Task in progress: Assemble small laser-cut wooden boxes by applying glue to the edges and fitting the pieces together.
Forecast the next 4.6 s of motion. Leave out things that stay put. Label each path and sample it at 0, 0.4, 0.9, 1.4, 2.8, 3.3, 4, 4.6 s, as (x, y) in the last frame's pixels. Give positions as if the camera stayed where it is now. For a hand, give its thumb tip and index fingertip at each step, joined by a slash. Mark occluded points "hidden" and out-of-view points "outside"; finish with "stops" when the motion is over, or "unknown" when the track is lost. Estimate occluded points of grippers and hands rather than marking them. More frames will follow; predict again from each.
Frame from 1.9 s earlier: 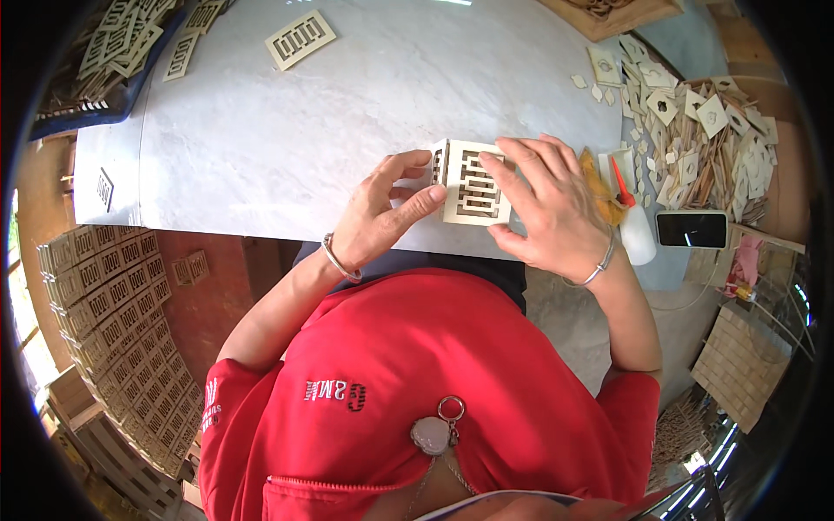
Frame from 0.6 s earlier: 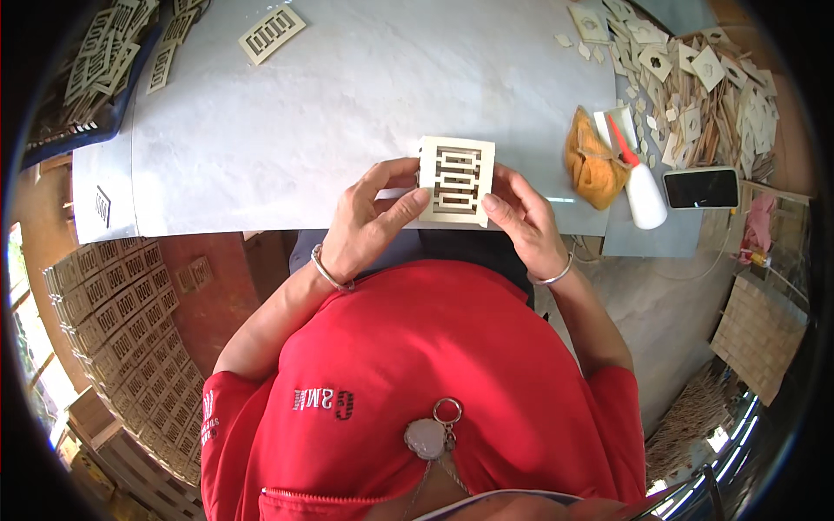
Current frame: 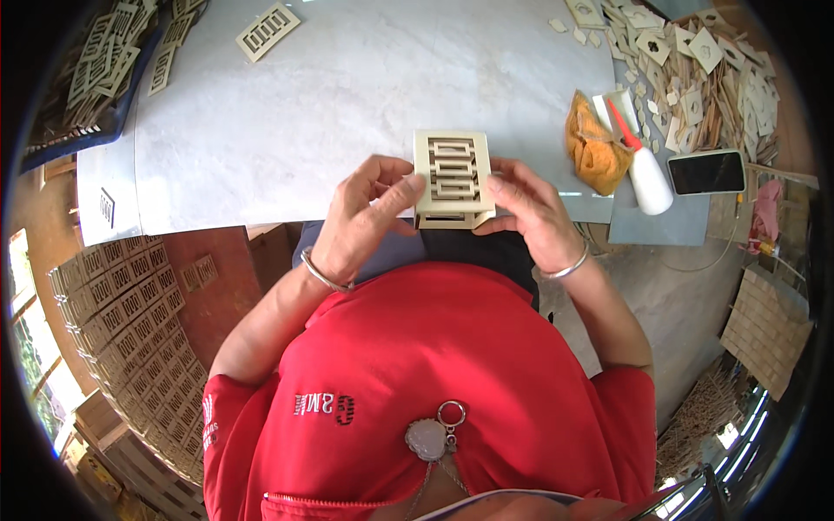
small wooden lattice box: (453, 177) (456, 144) (454, 143) (452, 151) (449, 102) (449, 102) (448, 120) (457, 102)
yellow rubber band: hidden hidden hidden hidden outside (468, 86) (447, 102) hidden
left hand: (419, 179)/(411, 169) (411, 86)/(419, 104) (405, 111)/(408, 103) (403, 181)/(414, 104) (372, 134)/(358, 68) (404, 62)/(376, 86) (385, 134)/(386, 129) (399, 146)/(405, 121)
right hand: (494, 173)/(478, 166) (504, 92)/(479, 112) (507, 111)/(490, 104) (475, 186)/(481, 108) outside (498, 76)/(532, 86) (484, 152)/(492, 139) (508, 85)/(502, 78)

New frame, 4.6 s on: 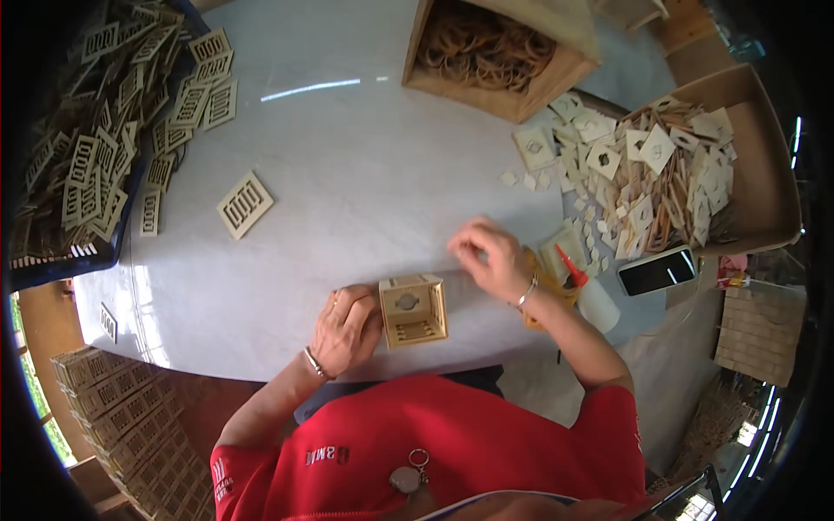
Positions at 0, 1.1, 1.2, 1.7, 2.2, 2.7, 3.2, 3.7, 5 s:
small wooden lattice box: (413, 310) (413, 310) (413, 310) (414, 301) (414, 300) (422, 286) (414, 296) stops
yellow rubber band: hidden (411, 281) (414, 283) (417, 328) hidden hidden hidden hidden hidden
left hand: (372, 316)/(375, 299) (399, 332)/(383, 295) (387, 342)/(368, 300) (387, 333)/(373, 327) (391, 328)/(384, 325) (402, 321)/(386, 301) (389, 265)/(380, 267) (385, 335)/(367, 260) (378, 328)/(371, 264)
right hand: (463, 247)/(457, 243) (459, 309)/(466, 289) (466, 319)/(477, 291) (445, 328)/(469, 321) (450, 322)/(461, 316) (460, 309)/(459, 288) (449, 255)/(439, 255) (454, 317)/(455, 246) (436, 316)/(433, 266)

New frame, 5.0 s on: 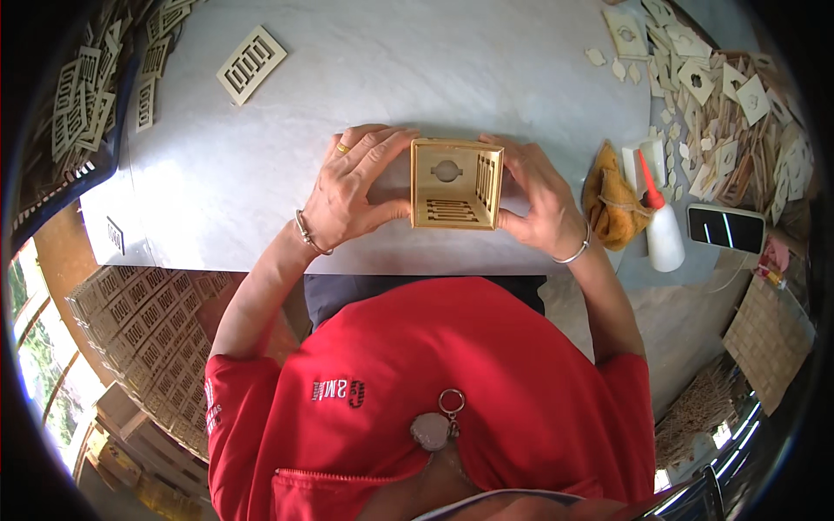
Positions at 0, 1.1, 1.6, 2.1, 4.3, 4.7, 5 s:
small wooden lattice box: (456, 184) (455, 186) (455, 187) (469, 153) (193, 298) (188, 310) (188, 310)
left hand: (413, 214)/(410, 132) (416, 225)/(409, 136) (410, 210)/(411, 139) (429, 186)/(417, 174) (209, 294)/(204, 296) (179, 300)/(166, 305) (237, 129)/(208, 110)
right hand: (486, 208)/(491, 144) (481, 228)/(497, 139) (478, 213)/(488, 141) (511, 189)/(491, 180) (489, 182)/(487, 150) (600, 168)/(605, 143) (666, 201)/(682, 186)

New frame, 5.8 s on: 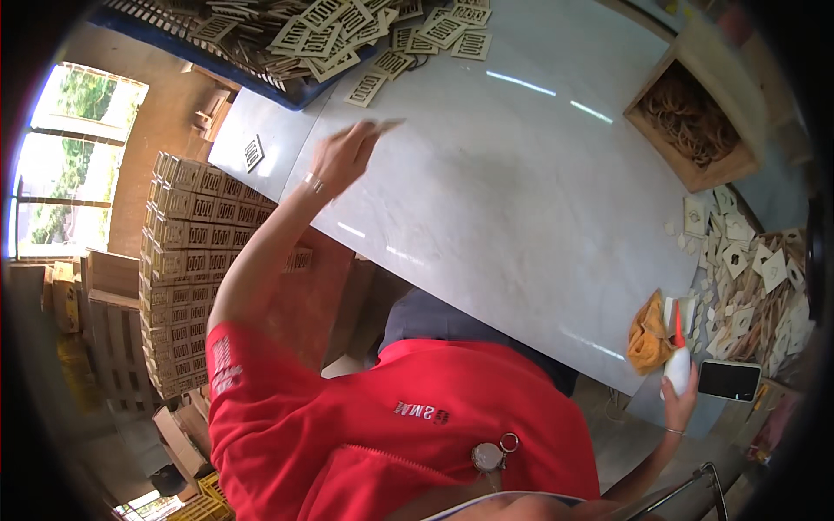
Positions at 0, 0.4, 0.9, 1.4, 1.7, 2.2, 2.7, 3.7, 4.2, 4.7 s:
white glue bottle with red nozzle: (678, 365) (676, 366) (678, 366) (701, 351) (639, 305) (603, 283) (642, 309) (644, 326) (648, 326) (670, 295)
slotted wooden panel: (384, 126) (414, 221) (419, 181) (524, 257) (527, 278) (519, 276) (519, 275) (519, 262) (514, 238) (502, 213)
left hand: (374, 139)/(374, 131) (385, 216)/(406, 208) (405, 178)/(418, 176) (515, 243)/(517, 251) (523, 265)/(515, 273) (514, 266)/(504, 276) (515, 261)/(513, 269) (505, 242)/(522, 248) (501, 222)/(513, 230) (476, 155)/(461, 146)
right hand: (667, 381)/(691, 359) (665, 381)/(690, 360) (667, 383)/(693, 359) (717, 373)/(721, 347) (684, 322)/(696, 274) (657, 311)/(688, 257) (677, 335)/(709, 285) (676, 349)/(696, 296) (682, 360)/(694, 297) (693, 329)/(690, 283)

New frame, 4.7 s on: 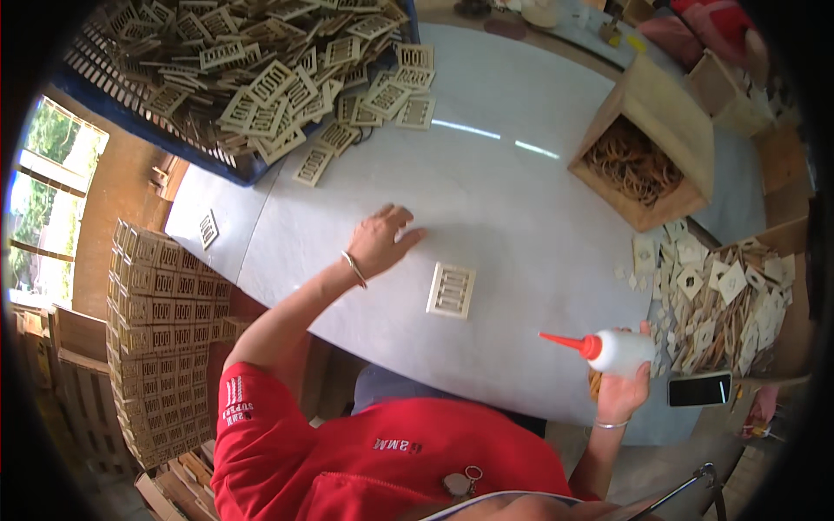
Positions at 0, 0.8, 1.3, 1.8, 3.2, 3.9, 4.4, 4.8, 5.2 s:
white glue bottle with red nozzle: (618, 352) (617, 326) (616, 336) (624, 336) (606, 367) (623, 376) (630, 365) (621, 374) (611, 393)
slotted wooden panel: (414, 57) (414, 57) (414, 57) (444, 72) (501, 374) (503, 371) (503, 362) (501, 357) (492, 352)
left hand: (423, 231)/(409, 221) (421, 91)/(403, 89) (426, 122)/(421, 109) (433, 91)/(424, 87) (479, 344)/(477, 342) (467, 335)/(471, 335) (465, 328)/(471, 331) (463, 322)/(470, 327) (458, 316)/(465, 322)
right hand: (649, 365)/(643, 321) (646, 327)/(637, 303) (647, 340)/(638, 310) (656, 339)/(643, 314) (617, 389)/(664, 329) (643, 396)/(668, 345) (651, 380)/(665, 335) (644, 392)/(659, 341) (635, 411)/(654, 354)

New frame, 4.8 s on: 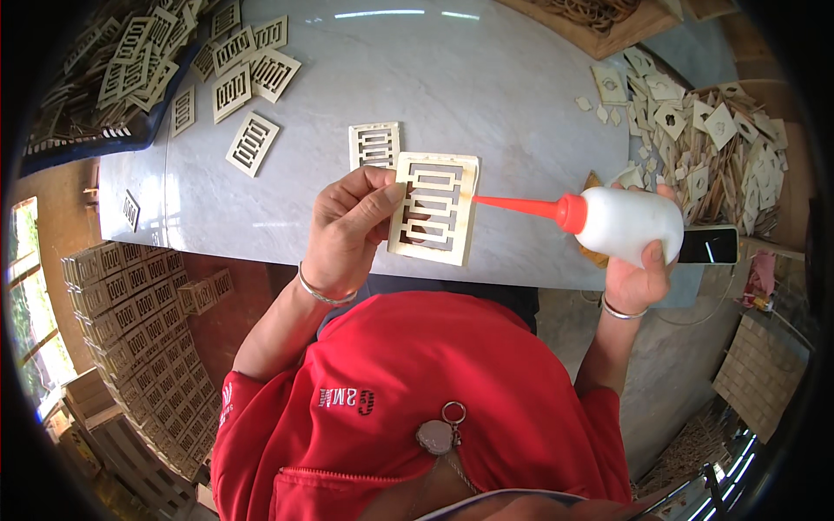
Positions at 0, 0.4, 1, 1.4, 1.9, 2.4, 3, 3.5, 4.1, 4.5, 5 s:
white glue bottle with red nozzle: (620, 223) (613, 248) (615, 230) (609, 217) (593, 205) (581, 202) (612, 219) (609, 208) (598, 241) (604, 237) (603, 220)
slotted wooden panel: (434, 208) (422, 206) (350, 185) (353, 175) stops
slotted wooden panel: (252, 143) (252, 143) (252, 143) (241, 134) (347, 186) (423, 226) (416, 220) (416, 219) (408, 203) (344, 195) (343, 205)
left hand: (392, 183)/(404, 188) (383, 179)/(396, 183) (339, 178)/(330, 180) (253, 146)/(241, 139) (316, 175)/(325, 178) (395, 214)/(399, 212) (381, 206)/(389, 205) (373, 199)/(386, 200) (364, 183)/(380, 190) (311, 192)/(324, 193) (288, 160)/(273, 157)
right hand: (657, 245)/(659, 180) (651, 272)/(656, 196) (651, 250)/(637, 189) (649, 232)/(632, 179) (641, 227)/(633, 159) (619, 231)/(641, 145) (645, 244)/(663, 174) (647, 227)/(648, 168) (638, 260)/(642, 187) (647, 258)/(631, 186) (644, 235)/(625, 177)

